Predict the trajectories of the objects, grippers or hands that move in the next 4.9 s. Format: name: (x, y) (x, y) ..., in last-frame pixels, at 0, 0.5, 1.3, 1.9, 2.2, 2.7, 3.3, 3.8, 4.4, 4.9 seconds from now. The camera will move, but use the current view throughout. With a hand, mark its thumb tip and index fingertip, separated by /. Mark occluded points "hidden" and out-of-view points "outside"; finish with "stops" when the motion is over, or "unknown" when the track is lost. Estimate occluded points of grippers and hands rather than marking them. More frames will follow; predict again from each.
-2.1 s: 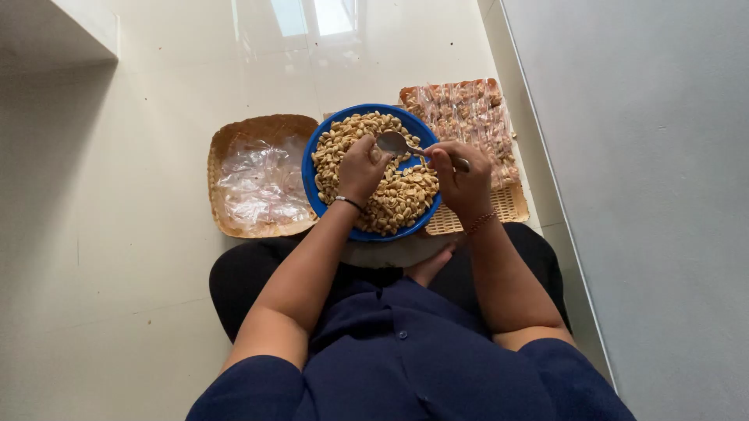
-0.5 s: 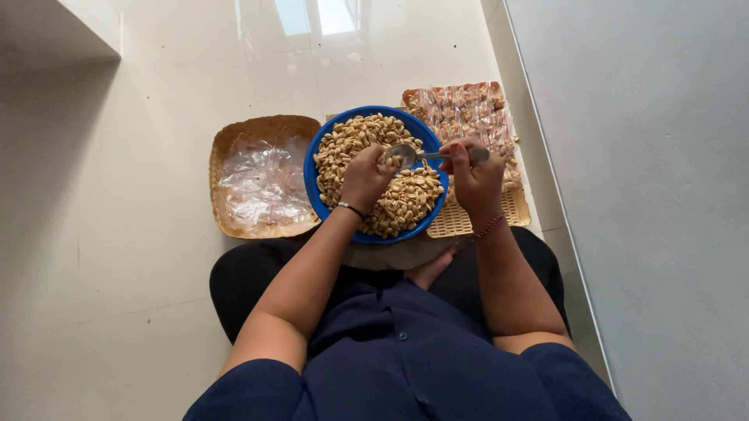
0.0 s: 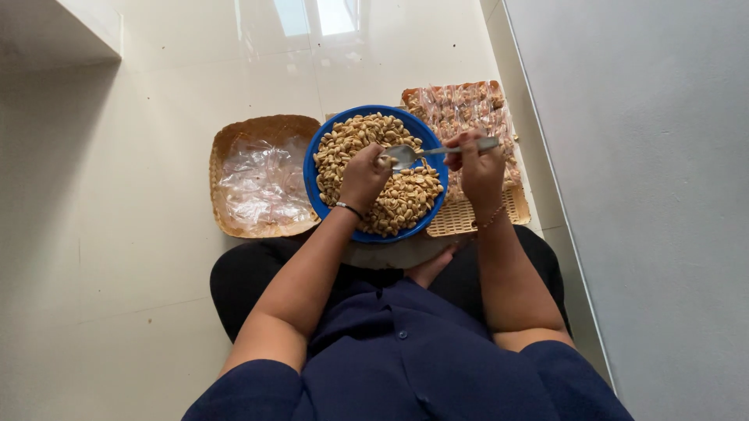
metal spoon: (435, 152) (415, 159) (395, 187) stops
small clear plastic bag: (385, 161) (367, 157) (402, 174) (412, 163) (404, 165) (401, 170) (395, 174) (402, 171) (405, 174) (448, 169)
left hand: (390, 162)/(386, 159) (392, 156)/(385, 150) (408, 180)/(407, 134) (418, 170)/(415, 157) (406, 165)/(405, 161) (401, 169)/(404, 166) (391, 164)/(389, 171) (404, 180)/(398, 164) (398, 171)/(402, 166) (458, 188)/(455, 147)
right hand: (467, 132)/(449, 146) (416, 162)/(418, 156) (400, 173)/(401, 164) (422, 160)/(425, 156) (410, 167)/(414, 159) (406, 169)/(406, 163) (402, 172)/(401, 171) (415, 164)/(417, 161) (416, 172)/(407, 158) (458, 163)/(462, 157)

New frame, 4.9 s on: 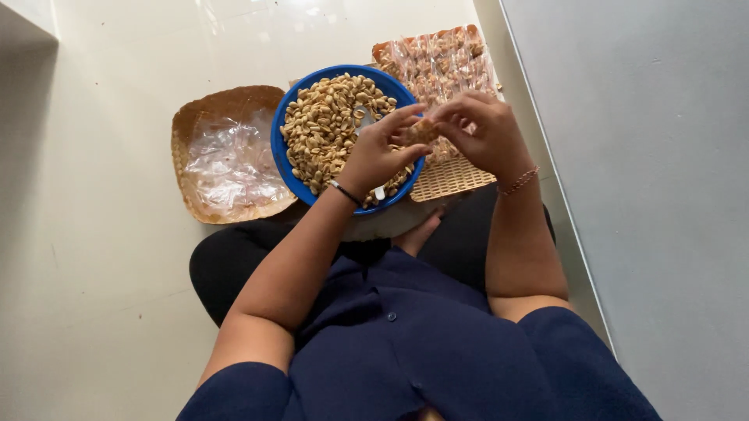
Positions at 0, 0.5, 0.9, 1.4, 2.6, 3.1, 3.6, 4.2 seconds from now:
small clear plastic bag: (421, 132) (436, 154) hidden hidden hidden hidden hidden hidden
left hand: (435, 151)/(427, 106) (277, 124)/(273, 119) (272, 123)/(269, 119) (255, 125)/(254, 121) (287, 177)/(292, 179) (275, 186)/(276, 183) (274, 192)/(278, 188) (268, 181)/(271, 176)
right hand: (432, 123)/(435, 117) (433, 165)/(442, 160) (426, 154)/(431, 152) (438, 131)/(441, 129) (417, 146)/(410, 137) (522, 367)/(535, 382) (466, 232)/(456, 225) (428, 207)/(421, 215)

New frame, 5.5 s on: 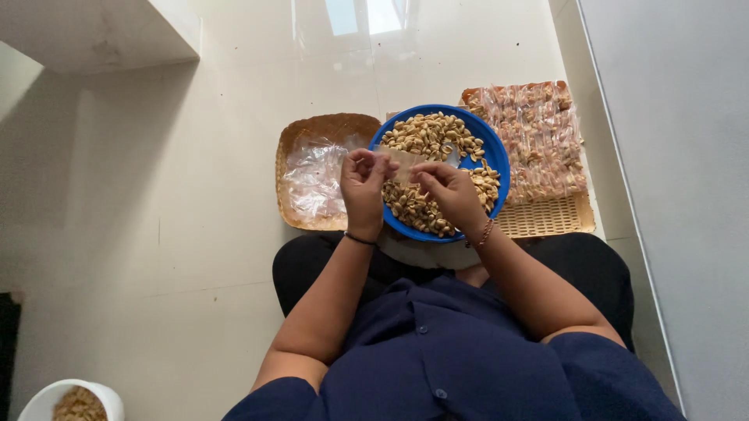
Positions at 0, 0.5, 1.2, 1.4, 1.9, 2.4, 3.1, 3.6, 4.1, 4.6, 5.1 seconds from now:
metal spoon: (452, 168) (452, 168) (452, 168) (452, 168) (452, 168) (454, 186) (487, 166) (505, 155) (481, 174) (485, 178) (497, 152)
small clear plastic bag: (401, 165) (431, 164) (455, 177) (453, 187) (441, 181) (418, 181) (418, 182) (424, 172) (428, 175) stops
left hand: (384, 157)/(370, 156) (443, 176)/(434, 170) (454, 179)/(453, 183) (461, 201)/(463, 154) (443, 182)/(441, 172) (448, 178)/(428, 165) (446, 178)/(426, 163) (434, 169)/(423, 154) (437, 174)/(434, 159) (437, 174)/(431, 162) (445, 176)/(432, 167)
right hand: (420, 175)/(412, 168) (444, 177)/(446, 177) (468, 176)/(463, 181) (471, 179)/(457, 182) (448, 195)/(443, 194) (464, 221)/(453, 211) (523, 144)/(512, 145) (535, 150)/(516, 155) (492, 189)/(481, 181) (505, 193)/(489, 186) (519, 142)/(507, 150)

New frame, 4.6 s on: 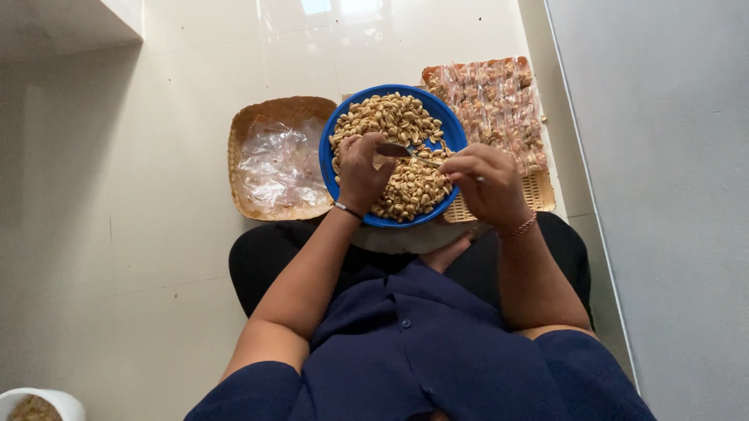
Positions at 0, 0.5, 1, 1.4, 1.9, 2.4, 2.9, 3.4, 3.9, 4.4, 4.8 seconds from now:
metal spoon: (428, 161) (455, 133) (463, 135) (476, 115) (457, 101) (443, 109) (451, 113) (436, 129) (472, 127) (458, 143) (477, 128)
small clear plastic bag: (380, 160) (378, 163) (378, 160) (398, 146) (405, 137) (411, 136) (414, 135) (412, 141) (394, 139) (389, 141) (400, 143)
left hand: (393, 158)/(386, 146) (401, 159)/(386, 150) (397, 157)/(383, 151) (413, 149)/(397, 137) (416, 142)/(403, 128) (427, 139)/(412, 124) (436, 143)/(420, 121) (436, 143)/(421, 117) (413, 142)/(399, 129) (409, 142)/(391, 124) (412, 150)/(399, 126)
right hand: (451, 176)/(436, 169) (476, 122)/(465, 130) (498, 117)/(479, 127) (520, 84)/(497, 100) (479, 63)/(467, 85) (453, 83)/(455, 91) (467, 81)/(469, 91) (445, 109)/(447, 115) (494, 114)/(483, 124) (490, 124)/(472, 134) (525, 101)/(503, 115)

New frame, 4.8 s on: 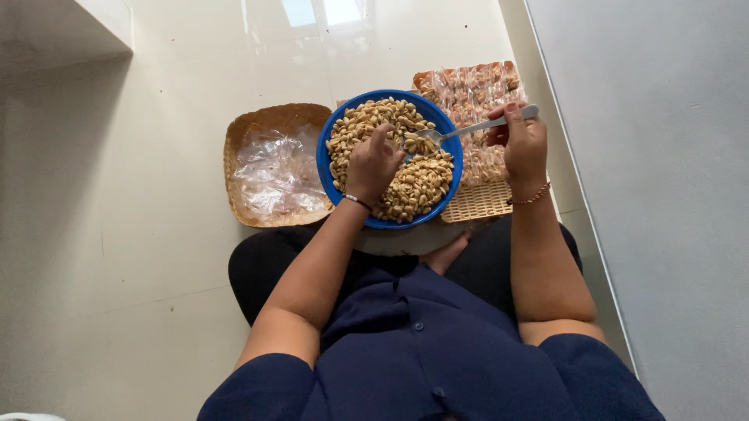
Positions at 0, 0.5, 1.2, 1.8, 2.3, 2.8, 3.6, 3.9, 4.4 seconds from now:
metal spoon: (468, 129) (449, 123) (432, 135) (432, 141) (442, 136) (406, 173) stops
small clear plastic bag: (393, 146) (402, 143) (398, 144) (398, 146) (397, 141) (373, 146) (421, 170) (424, 169) (418, 177)
left hand: (405, 153)/(391, 129) (406, 150)/(398, 130) (399, 148)/(395, 119) (402, 145)/(397, 118) (409, 145)/(400, 120) (382, 149)/(374, 104) (417, 161)/(416, 153) (434, 173)/(426, 160) (420, 170)/(415, 159)
right hand: (514, 101)/(492, 116) (475, 94)/(462, 112) (447, 121)/(441, 125) (447, 131)/(441, 133) (472, 124)/(459, 132) (415, 197)/(410, 188) (413, 186)/(419, 163) (431, 166)/(433, 159) (414, 181)/(418, 163)

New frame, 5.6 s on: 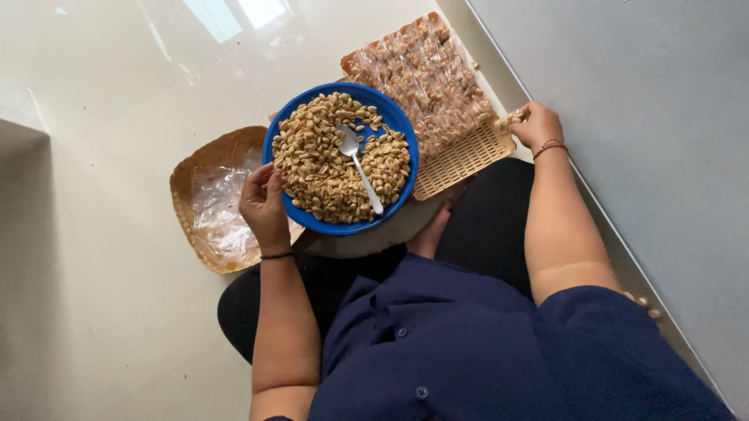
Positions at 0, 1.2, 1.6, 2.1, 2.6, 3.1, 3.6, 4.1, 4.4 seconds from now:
small clear plastic bag: (510, 119) (496, 126) (492, 127) (488, 128) (485, 130) (485, 130) hidden hidden hidden
small clear plastic bag: hidden hidden hidden hidden (200, 202) (197, 197) (219, 210) (338, 137) (361, 140)
left hand: (278, 172)/(270, 164) (261, 180)/(253, 174) (280, 201)/(269, 188) (261, 214)/(236, 185) (222, 215)/(197, 201) (187, 197)/(189, 198) (222, 211)/(214, 210) (330, 134)/(322, 134) (360, 130)/(360, 134)
right hand: (511, 125)/(519, 116) (492, 125)/(506, 125) (499, 115)/(505, 118) (494, 111)/(496, 113) (492, 110)/(493, 113) (504, 94)/(504, 97) (442, 115)/(439, 110) (342, 154)/(344, 137) (363, 153)/(369, 140)

